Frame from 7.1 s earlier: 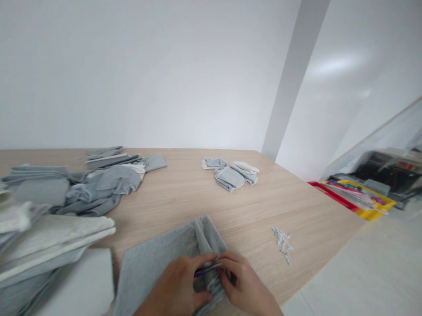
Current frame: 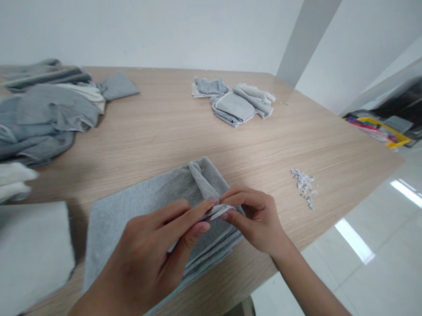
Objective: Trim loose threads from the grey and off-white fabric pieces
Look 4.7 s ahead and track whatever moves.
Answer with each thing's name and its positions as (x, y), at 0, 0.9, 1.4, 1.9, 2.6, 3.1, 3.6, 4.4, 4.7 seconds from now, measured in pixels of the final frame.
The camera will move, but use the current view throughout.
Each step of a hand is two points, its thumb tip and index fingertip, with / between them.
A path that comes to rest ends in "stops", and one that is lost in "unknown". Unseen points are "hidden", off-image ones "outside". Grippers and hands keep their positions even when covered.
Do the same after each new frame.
purple-handled thread snips: (205, 216) (201, 213) (215, 195) (311, 166) (193, 228) (195, 231) (196, 230) (193, 227) (193, 227)
stack of folded grey fabric: (162, 224) (155, 239) (162, 241) (160, 248) (160, 239) (161, 238) (159, 241) stops
left hand: (203, 227)/(214, 208) (203, 216)/(215, 205) (216, 199)/(225, 189) (315, 177)/(301, 162) (208, 234)/(214, 206) (211, 233)/(221, 210) (210, 233)/(220, 209) (211, 229)/(221, 209) (211, 230)/(220, 214)
right hand: (219, 213)/(216, 216) (221, 209)/(220, 212) (222, 205)/(222, 208) (225, 196)/(219, 194) (221, 213)/(221, 213) stops

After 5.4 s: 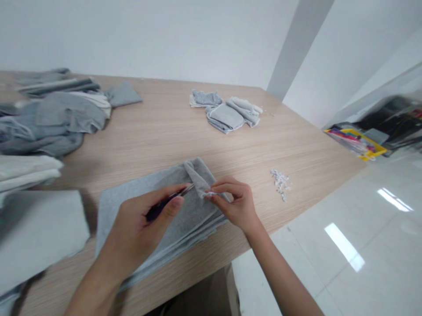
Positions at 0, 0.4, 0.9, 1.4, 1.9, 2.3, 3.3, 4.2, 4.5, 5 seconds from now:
purple-handled thread snips: (170, 201) (189, 206) (198, 201) (195, 200) (193, 200) (189, 203) (175, 205) (181, 223) stops
stack of folded grey fabric: (160, 216) (160, 214) (167, 209) (171, 206) (170, 207) (170, 207) (167, 211) (158, 211) (159, 211) (158, 216)
left hand: (183, 201)/(189, 189) (193, 208)/(199, 191) (196, 207)/(203, 191) (196, 204)/(202, 188) (201, 204)/(204, 190) (201, 202)/(206, 192) (190, 202)/(190, 193) (182, 223)/(192, 212) stops
right hand: (204, 198)/(206, 197) (205, 196)/(208, 199) (207, 196)/(209, 200) (208, 197)/(208, 197) (207, 199)/(207, 198) (206, 198)/(207, 197) (208, 193)/(210, 198) (223, 190)/(221, 184) (213, 187)/(209, 188) (266, 171)/(262, 174)

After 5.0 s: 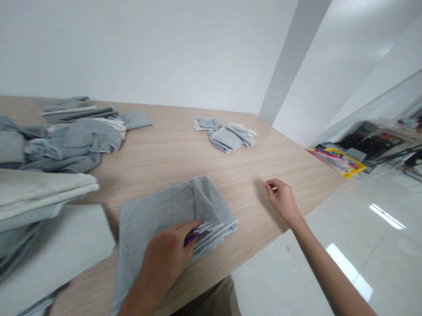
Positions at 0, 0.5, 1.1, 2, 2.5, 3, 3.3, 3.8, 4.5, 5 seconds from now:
purple-handled thread snips: (194, 234) (195, 236) (196, 237) (200, 235) stops
stack of folded grey fabric: (173, 226) (173, 228) (172, 231) (176, 228) (179, 230) stops
left hand: (193, 234)/(201, 222) (193, 237)/(202, 223) (194, 238)/(203, 224) (196, 240)/(204, 226) (196, 242)/(204, 228) (196, 243)/(204, 230) stops
right hand: (264, 185)/(261, 188) (269, 189)/(263, 183) (208, 208)/(205, 210) (255, 194)/(253, 191) (165, 195)/(164, 186) unknown

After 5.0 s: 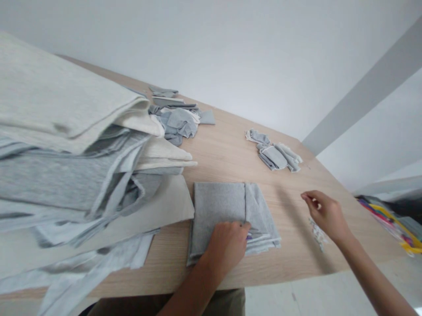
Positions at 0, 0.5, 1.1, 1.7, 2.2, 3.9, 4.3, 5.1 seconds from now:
purple-handled thread snips: (249, 235) (249, 236) (250, 236) (250, 237) (249, 235) (271, 260) (269, 258) (242, 190)
left hand: (243, 237)/(250, 231) (244, 239)/(251, 229) (243, 235)/(249, 232) (244, 236)/(250, 233) (244, 239)/(250, 231) (260, 262)/(269, 258) (261, 263)/(272, 261) (246, 193)/(238, 192)
right hand: (302, 198)/(300, 199) (237, 195)/(235, 194) (221, 197)/(218, 201) (322, 219)/(316, 220) (318, 218)/(308, 208) (260, 187)/(255, 190) stops

